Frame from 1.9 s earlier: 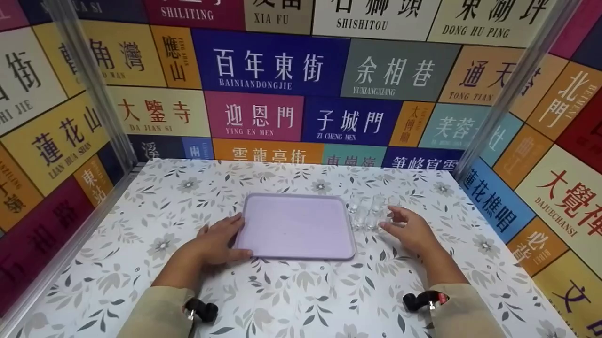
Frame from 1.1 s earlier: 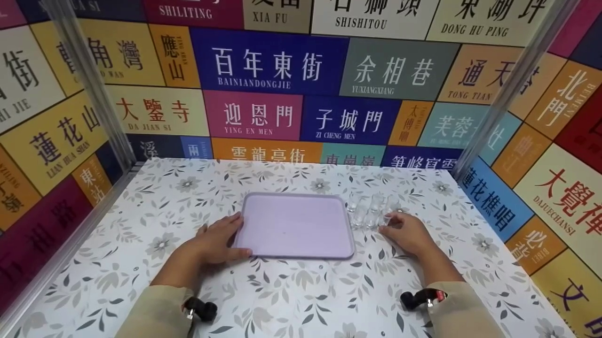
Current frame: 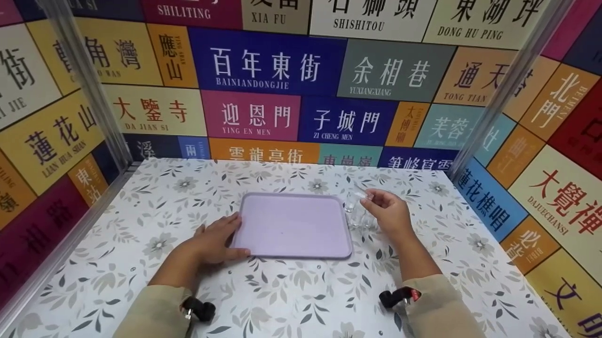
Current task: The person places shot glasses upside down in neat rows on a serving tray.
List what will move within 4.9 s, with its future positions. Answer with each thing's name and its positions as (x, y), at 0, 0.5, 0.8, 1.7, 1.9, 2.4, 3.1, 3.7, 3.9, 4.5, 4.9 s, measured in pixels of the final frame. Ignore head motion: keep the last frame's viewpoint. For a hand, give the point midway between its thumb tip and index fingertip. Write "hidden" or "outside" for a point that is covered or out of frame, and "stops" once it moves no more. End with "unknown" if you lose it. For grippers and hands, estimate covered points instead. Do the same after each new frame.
clear shot glass: (359, 195) (323, 192) (303, 197) (260, 220) (258, 225) stops
right hand: (369, 192) (332, 187) (308, 190) (264, 208) (262, 213) (261, 218) (300, 198) (338, 186) (357, 183) (390, 180) (396, 185)

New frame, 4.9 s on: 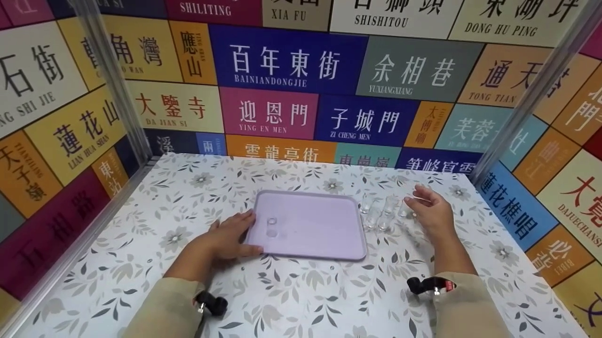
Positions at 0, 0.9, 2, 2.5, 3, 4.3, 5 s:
clear shot glass: (405, 208) (404, 209) (403, 185) (370, 182) (337, 185) (289, 223) (286, 228)
right hand: (415, 187) (407, 207) (406, 186) (377, 179) (343, 178) (293, 212) (291, 215)

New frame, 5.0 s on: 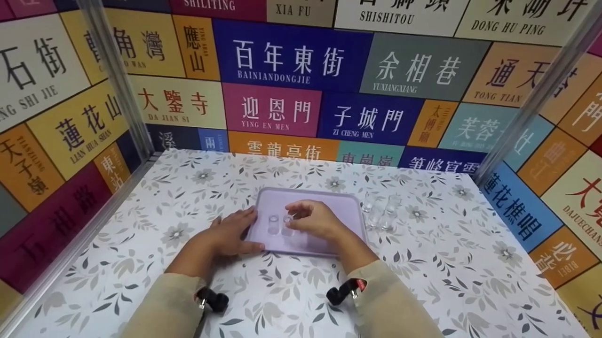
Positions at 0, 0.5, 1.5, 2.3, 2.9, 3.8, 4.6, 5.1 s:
clear shot glass: (388, 221) (388, 221) (388, 221) (388, 221) (386, 220) (392, 205) (366, 192) (335, 193)
right hand: (293, 212) (315, 203) (373, 195) (398, 202) (389, 219) (396, 203) (378, 184) (345, 183)

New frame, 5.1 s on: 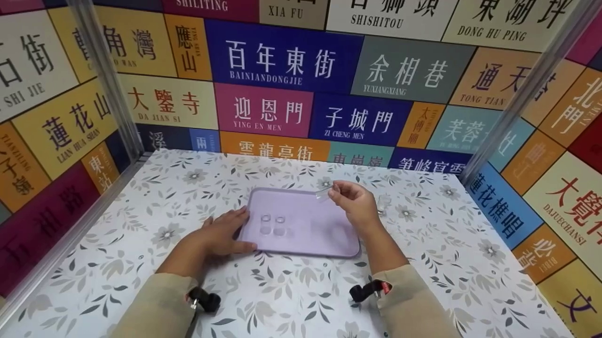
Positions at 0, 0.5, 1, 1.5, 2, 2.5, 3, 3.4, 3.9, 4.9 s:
clear shot glass: (326, 192) (308, 193) (302, 213) (295, 226) stops
right hand: (336, 183) (316, 185) (305, 204) (299, 218) (303, 212) (323, 198) (360, 182) (385, 178) (392, 182) (384, 202)

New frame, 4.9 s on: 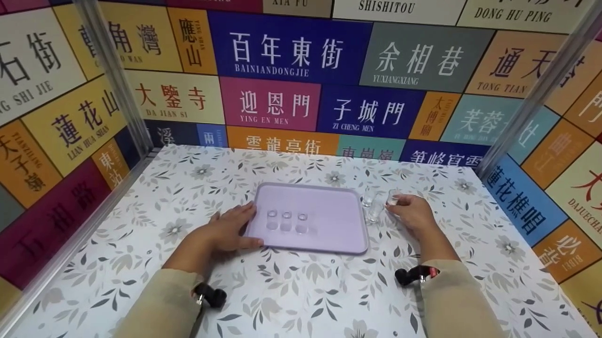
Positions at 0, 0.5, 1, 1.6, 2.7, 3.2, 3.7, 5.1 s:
clear shot glass: (392, 199) (397, 195) (399, 183) (384, 178) (336, 188) (319, 196) (317, 214) (316, 223)
right hand: (395, 196) (399, 189) (401, 179) (396, 169) (341, 178) (324, 185) (320, 201) (357, 185)

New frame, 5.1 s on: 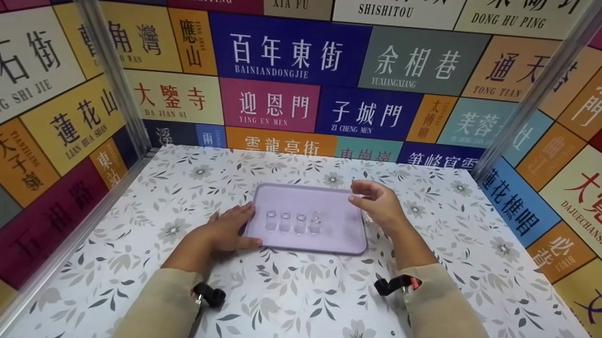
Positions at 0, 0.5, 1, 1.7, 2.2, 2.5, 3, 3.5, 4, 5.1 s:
clear shot glass: (372, 213) (372, 213) (372, 213) (372, 214) (375, 210) (375, 205) (365, 202) (357, 196) (347, 196) (332, 221)
right hand: (356, 186) (378, 184) (387, 192) (376, 211) (378, 209) (379, 205) (377, 196) (369, 188) (352, 188) (336, 212)

